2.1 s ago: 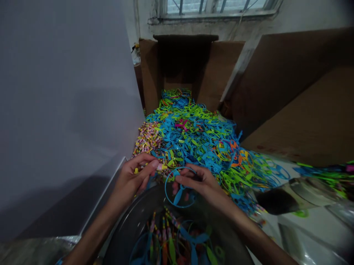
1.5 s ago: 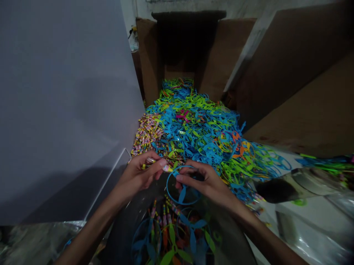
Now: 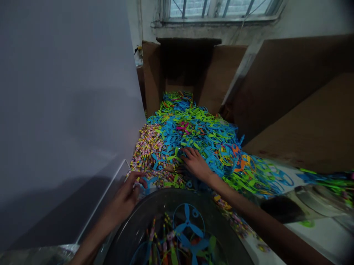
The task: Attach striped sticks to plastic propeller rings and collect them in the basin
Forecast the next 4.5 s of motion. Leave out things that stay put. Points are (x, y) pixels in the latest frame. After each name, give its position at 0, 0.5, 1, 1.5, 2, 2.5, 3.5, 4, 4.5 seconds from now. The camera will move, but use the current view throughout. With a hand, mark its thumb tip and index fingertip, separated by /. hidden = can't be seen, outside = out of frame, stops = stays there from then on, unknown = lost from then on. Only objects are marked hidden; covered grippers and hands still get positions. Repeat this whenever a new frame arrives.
green propeller ring: (175, 183) (173, 167) (185, 189) (188, 204) (189, 217) (189, 234) (189, 242) stops
pink and yellow striped stick: hidden (153, 169) (162, 172) (162, 185) (158, 190) (160, 209) (160, 241) stops
blue propeller ring: hidden hidden hidden hidden hidden (149, 183) (147, 175) (162, 171) (167, 191)
pink and yellow striped stick: hidden hidden hidden hidden hidden hidden (123, 189) (130, 176) (147, 183)
left hand: (144, 182)/(146, 178) (161, 168)/(160, 167) (166, 175)/(169, 171) (178, 190)/(174, 193) (175, 196)/(168, 200) (175, 222)/(170, 220) (124, 201)/(128, 189) (129, 182)/(129, 182) (148, 185)/(148, 177)
right hand: (184, 162)/(179, 159) (188, 160)/(180, 168) (183, 176)/(179, 181) (179, 196)/(184, 204) (178, 207)/(182, 219) (175, 226)/(178, 232) (150, 176)/(148, 173) (167, 167)/(170, 162) (162, 195)/(161, 186)

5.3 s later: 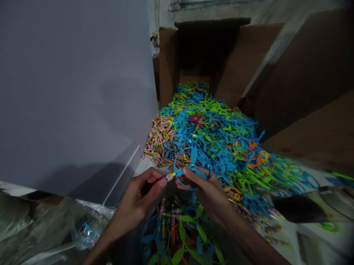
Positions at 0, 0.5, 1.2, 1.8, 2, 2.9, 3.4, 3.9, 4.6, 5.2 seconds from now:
blue propeller ring: (192, 168) (195, 171) (190, 172) (191, 171) (191, 172) (194, 171) (175, 203) stops
green propeller ring: hidden hidden hidden hidden hidden hidden (182, 170) (180, 164) (200, 144) (198, 174)
pink and yellow striped stick: hidden hidden hidden hidden hidden hidden hidden hidden (161, 150) (171, 157)
left hand: (166, 180)/(166, 188) (167, 179)/(165, 187) (166, 183)/(168, 178) (164, 187)/(172, 183) (166, 187)/(175, 181) (169, 184)/(176, 181) (151, 162)/(156, 161) (164, 165)/(164, 160) (167, 148)/(167, 150) (180, 157)/(179, 158)
right hand: (183, 169)/(182, 170) (183, 171)/(184, 175) (182, 172)/(182, 175) (183, 171)/(182, 179) (183, 172)/(182, 181) (184, 171)/(184, 181) (205, 161)/(202, 165) (181, 162)/(185, 160) (205, 139)/(206, 140) (190, 165)/(190, 163)

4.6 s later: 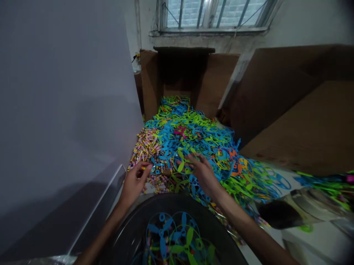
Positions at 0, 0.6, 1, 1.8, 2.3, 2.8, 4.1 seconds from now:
green propeller ring: (184, 160) (181, 199) (182, 202) (187, 217) (183, 233) (187, 246) hidden
pink and yellow striped stick: (145, 168) (153, 179) (155, 182) (153, 198) (152, 214) (155, 248) hidden
left hand: (151, 166)/(152, 167) (163, 179)/(162, 180) (164, 184)/(164, 184) (164, 203)/(164, 200) (163, 219)/(160, 219) (161, 220)/(168, 224) (151, 173)/(143, 181)
right hand: (188, 154)/(190, 154) (173, 187)/(174, 183) (172, 190)/(172, 193) (173, 205)/(174, 217) (168, 220)/(169, 235) (182, 235)/(176, 229) (164, 179)/(166, 172)

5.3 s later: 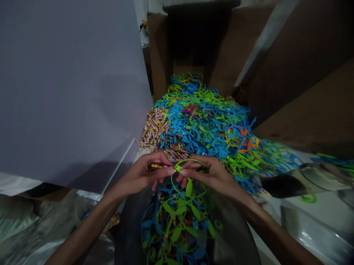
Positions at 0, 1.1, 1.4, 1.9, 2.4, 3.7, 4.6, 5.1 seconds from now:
green propeller ring: (190, 178) (197, 196) (197, 201) (204, 202) (174, 194) stops
pink and yellow striped stick: (162, 167) (167, 180) (168, 188) (175, 202) (153, 198) stops
blue propeller ring: hidden hidden hidden hidden (166, 140) (185, 149) (189, 152) (191, 156)
pink and yellow striped stick: hidden hidden hidden hidden hidden (154, 157) (159, 152) (164, 161)
left hand: (175, 170)/(171, 171) (175, 184)/(174, 181) (176, 191)/(174, 186) (168, 174)/(170, 174) (156, 158)/(160, 158) (167, 151)/(168, 157) (164, 153)/(167, 152) (171, 159)/(171, 161)
right hand: (180, 171)/(180, 175) (182, 184)/(184, 188) (181, 190)/(184, 194) (190, 198)/(187, 193) (171, 146)/(167, 146) (185, 150)/(187, 148) (182, 155)/(184, 156) (180, 157)/(182, 159)

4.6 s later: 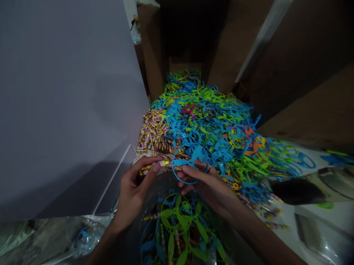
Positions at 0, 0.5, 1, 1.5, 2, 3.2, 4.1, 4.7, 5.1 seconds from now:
blue propeller ring: (190, 163) (193, 169) (197, 167) (193, 173) (190, 176) hidden hidden (166, 219) (166, 219)
pink and yellow striped stick: (155, 166) (162, 174) (153, 168) (160, 179) (161, 180) hidden hidden (151, 223) (151, 223)
blue propeller ring: hidden hidden hidden hidden hidden hidden (190, 151) (195, 175) (197, 182)
pink and yellow striped stick: hidden hidden hidden hidden hidden (145, 163) (163, 163) (162, 168) (162, 179)
left hand: (161, 167)/(165, 164) (169, 173)/(170, 174) (150, 165)/(154, 173) (163, 173)/(164, 187) (166, 177)/(169, 183) (151, 164)/(147, 159) (167, 162)/(170, 160) (167, 170)/(166, 167) (172, 180)/(169, 184)
right hand: (183, 169)/(184, 167) (180, 170)/(182, 171) (186, 164)/(191, 168) (180, 175)/(183, 181) (176, 177)/(179, 180) (225, 129)/(224, 132) (211, 139)/(203, 139) (184, 170)/(184, 170) (182, 177)/(183, 181)

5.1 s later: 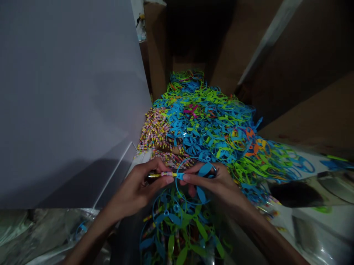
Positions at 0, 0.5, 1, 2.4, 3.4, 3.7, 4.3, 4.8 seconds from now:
blue propeller ring: (197, 180) (200, 188) (205, 193) (210, 207) hidden hidden hidden hidden
pink and yellow striped stick: (163, 175) (165, 183) (156, 184) (190, 223) hidden hidden hidden hidden
green propeller ring: hidden hidden hidden hidden (240, 138) (220, 143) (198, 155) (208, 155)
pink and yellow striped stick: hidden hidden hidden hidden hidden (159, 149) (183, 170) (184, 175)
left hand: (174, 177)/(170, 180) (173, 189)/(172, 187) (168, 192)/(167, 191) (160, 163)/(163, 171) (162, 156)/(161, 157) (162, 151)/(162, 149) (183, 173)/(182, 168) (186, 180)/(187, 178)
right hand: (183, 174)/(184, 178) (185, 182)/(187, 187) (186, 194)/(191, 202) (215, 166)/(207, 158) (250, 127)/(245, 132) (221, 138)/(223, 135) (196, 157)/(193, 153) (200, 156)/(189, 157)

